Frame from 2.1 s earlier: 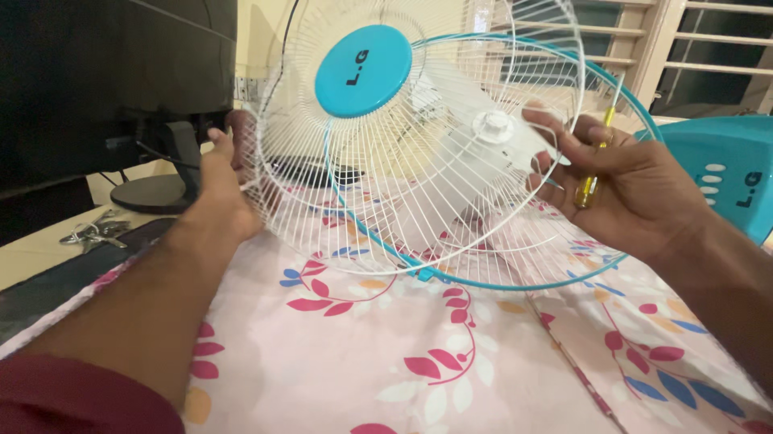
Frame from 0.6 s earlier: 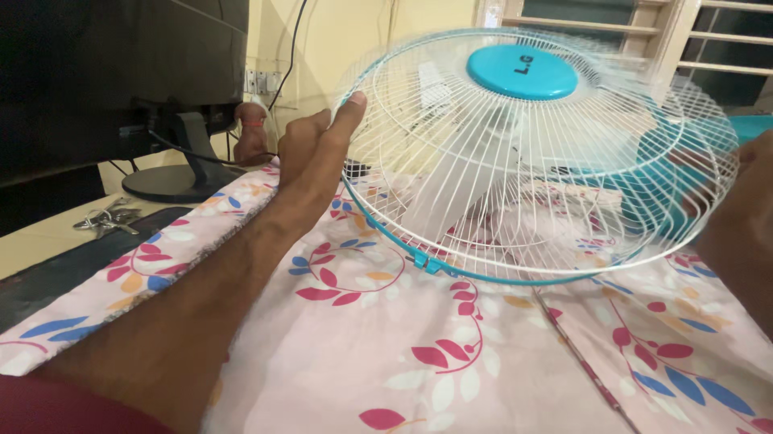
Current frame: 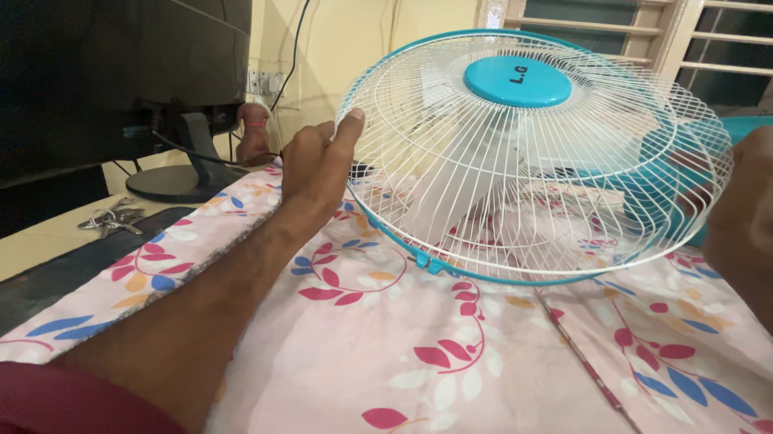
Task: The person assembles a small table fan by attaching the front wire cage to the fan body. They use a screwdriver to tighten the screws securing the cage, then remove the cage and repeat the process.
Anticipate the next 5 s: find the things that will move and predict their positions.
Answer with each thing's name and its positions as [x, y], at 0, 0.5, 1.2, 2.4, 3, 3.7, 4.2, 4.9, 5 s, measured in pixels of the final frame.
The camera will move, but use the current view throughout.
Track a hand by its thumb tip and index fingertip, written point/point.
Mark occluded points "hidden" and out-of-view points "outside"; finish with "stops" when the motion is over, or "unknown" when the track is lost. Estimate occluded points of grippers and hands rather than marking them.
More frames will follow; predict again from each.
white wire front fan cage with blue cap: [531, 154] [531, 154] [521, 152] [511, 147] stops
yellow-handled screwdriver: hidden hidden hidden [728, 143] [730, 138] [744, 148] stops
left hand: [356, 114]/[342, 155] [361, 119]/[347, 151] [357, 128]/[356, 130] [352, 120]/[349, 129] [357, 120]/[351, 128] [374, 120]/[346, 126] [371, 122]/[347, 135] [373, 120]/[367, 131] [375, 121]/[357, 132]
right hand: [690, 179]/[703, 174] [691, 179]/[706, 175] [689, 188]/[707, 184] [697, 159]/[710, 169] [692, 150]/[699, 166] [689, 153]/[702, 170] [687, 152]/[708, 162] stops

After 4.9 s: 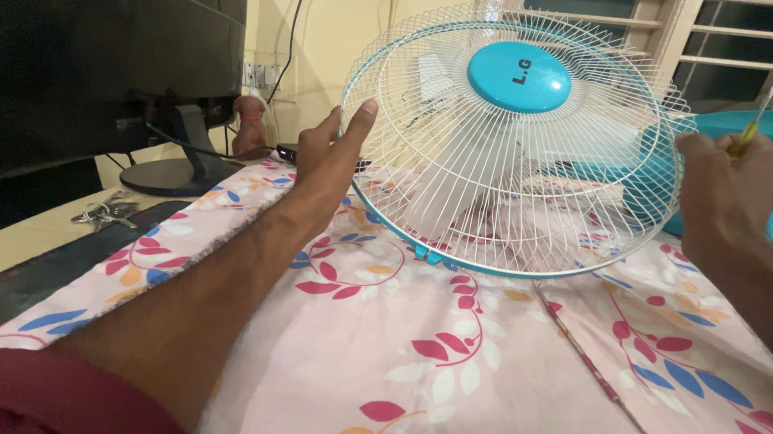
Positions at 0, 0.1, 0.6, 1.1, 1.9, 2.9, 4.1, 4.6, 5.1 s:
yellow-handled screwdriver: [748, 135] [748, 135] [754, 143] [703, 193] [701, 177] [703, 170] [701, 173] [699, 174] [706, 216]
left hand: [370, 108]/[365, 120] [373, 109]/[355, 121] [365, 105]/[378, 141] [363, 106]/[361, 144] [356, 103]/[359, 159] [397, 161]/[410, 166] [400, 188]/[380, 167] [406, 200]/[397, 179] [380, 200]/[379, 178]
right hand: [683, 140]/[710, 149] [687, 141]/[713, 151] [686, 133]/[698, 161] [661, 145]/[656, 171] [642, 158]/[631, 182] [648, 152]/[637, 180] [648, 154]/[632, 182] [644, 154]/[638, 185] [685, 172]/[676, 187]

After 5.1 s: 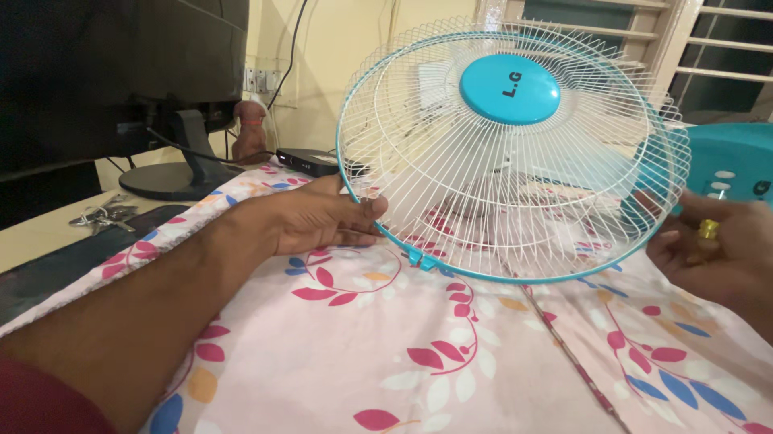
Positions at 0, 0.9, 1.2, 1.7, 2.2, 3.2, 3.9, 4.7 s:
white wire front fan cage with blue cap: [511, 149] [513, 150] [513, 150] [512, 153] [512, 153] [517, 152] [513, 140] [494, 140]
teal table fan body: [662, 183] [666, 185] [663, 182] [660, 182] [658, 180] [656, 174] [649, 167] [669, 174]
yellow-handled screwdriver: [708, 229] [768, 188] [755, 155] [696, 211] [687, 224] [698, 206] hidden hidden
left hand: [382, 208]/[382, 185] [356, 145]/[352, 170] [343, 137]/[343, 181] [341, 154]/[345, 169] [342, 143]/[351, 165] [353, 155]/[360, 175] [359, 146]/[362, 159] [393, 134]/[408, 168]
right hand: [686, 185]/[678, 199] [685, 225]/[666, 205] [678, 207]/[672, 195] [691, 157]/[664, 172] [682, 144]/[659, 165] [676, 156]/[661, 164] [673, 132]/[651, 154] [645, 147]/[655, 189]

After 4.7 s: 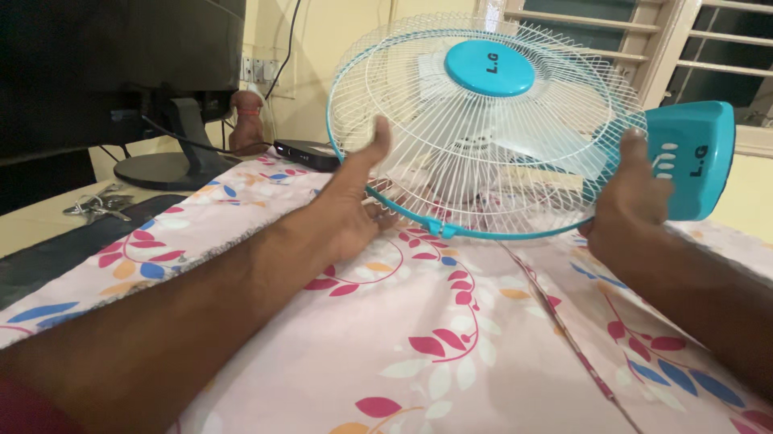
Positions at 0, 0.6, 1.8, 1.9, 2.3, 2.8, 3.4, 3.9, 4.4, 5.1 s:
white wire front fan cage with blue cap: [486, 124] [485, 122] [493, 118] [489, 111] [490, 114] [506, 127] [495, 134] [493, 132] stops
teal table fan body: [658, 157] [657, 152] [661, 153] [658, 146] [667, 142] [662, 166] [658, 178] [656, 176] [655, 177] [655, 169]
yellow-handled screwdriver: hidden [695, 161] [474, 253] [476, 244] [487, 237] [498, 248] [497, 250] [484, 241] [476, 245] [487, 236]
left hand: [383, 117]/[399, 153] [427, 151]/[401, 188] [424, 200]/[416, 187] [432, 189]/[425, 186] [409, 206]/[425, 210] [425, 209]/[425, 200] [415, 211]/[421, 205] [415, 206]/[419, 205] [418, 209]/[421, 205] [431, 211]/[427, 207]
right hand: [636, 130]/[645, 172] [641, 123]/[693, 141] [485, 265]/[479, 266] [488, 263]/[482, 262] [495, 255]/[488, 248] [503, 265]/[506, 255] [508, 266]/[508, 260] [494, 250]/[493, 261] [494, 246]/[489, 272] [503, 254]/[501, 241]

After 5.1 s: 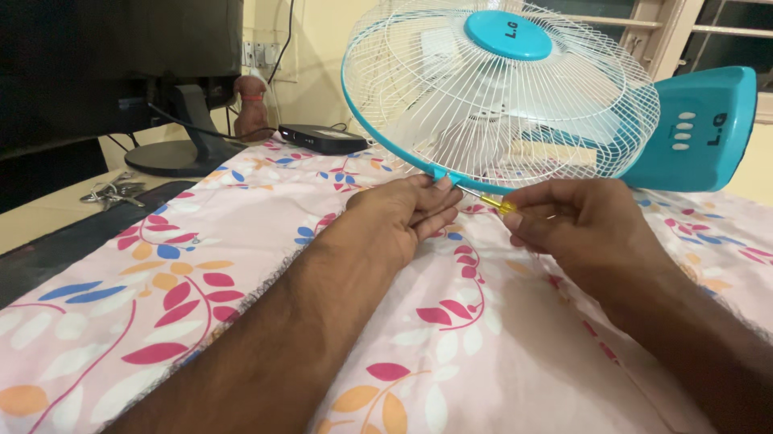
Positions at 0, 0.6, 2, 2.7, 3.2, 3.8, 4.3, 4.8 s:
yellow-handled screwdriver: [499, 205] [494, 212] [516, 202] [502, 206] [492, 206] [499, 202] [505, 213] [488, 203]
right hand: [515, 222]/[513, 210] [507, 206]/[499, 238] [498, 214]/[511, 210] [490, 211]/[508, 226] [500, 200]/[507, 221] [495, 212]/[511, 216] [490, 224]/[521, 222] [495, 210]/[510, 234]

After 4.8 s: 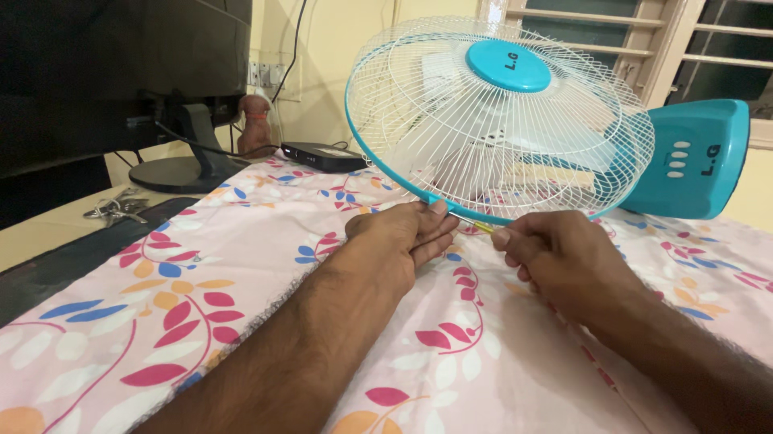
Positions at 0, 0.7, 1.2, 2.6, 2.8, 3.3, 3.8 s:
yellow-handled screwdriver: [488, 229] [504, 234] [503, 230] [481, 226] [489, 231] [508, 226] [481, 221]
left hand: [440, 204]/[433, 209] [436, 208]/[435, 208] [439, 204]/[435, 206] [438, 204]/[431, 207] [437, 206]/[427, 209] [440, 205]/[433, 208] [429, 201]/[425, 196]
right hand: [494, 236]/[509, 260] [491, 240]/[512, 244] [500, 244]/[518, 247] [489, 223]/[505, 260] [480, 235]/[503, 246] [488, 240]/[516, 231] [484, 215]/[493, 230]

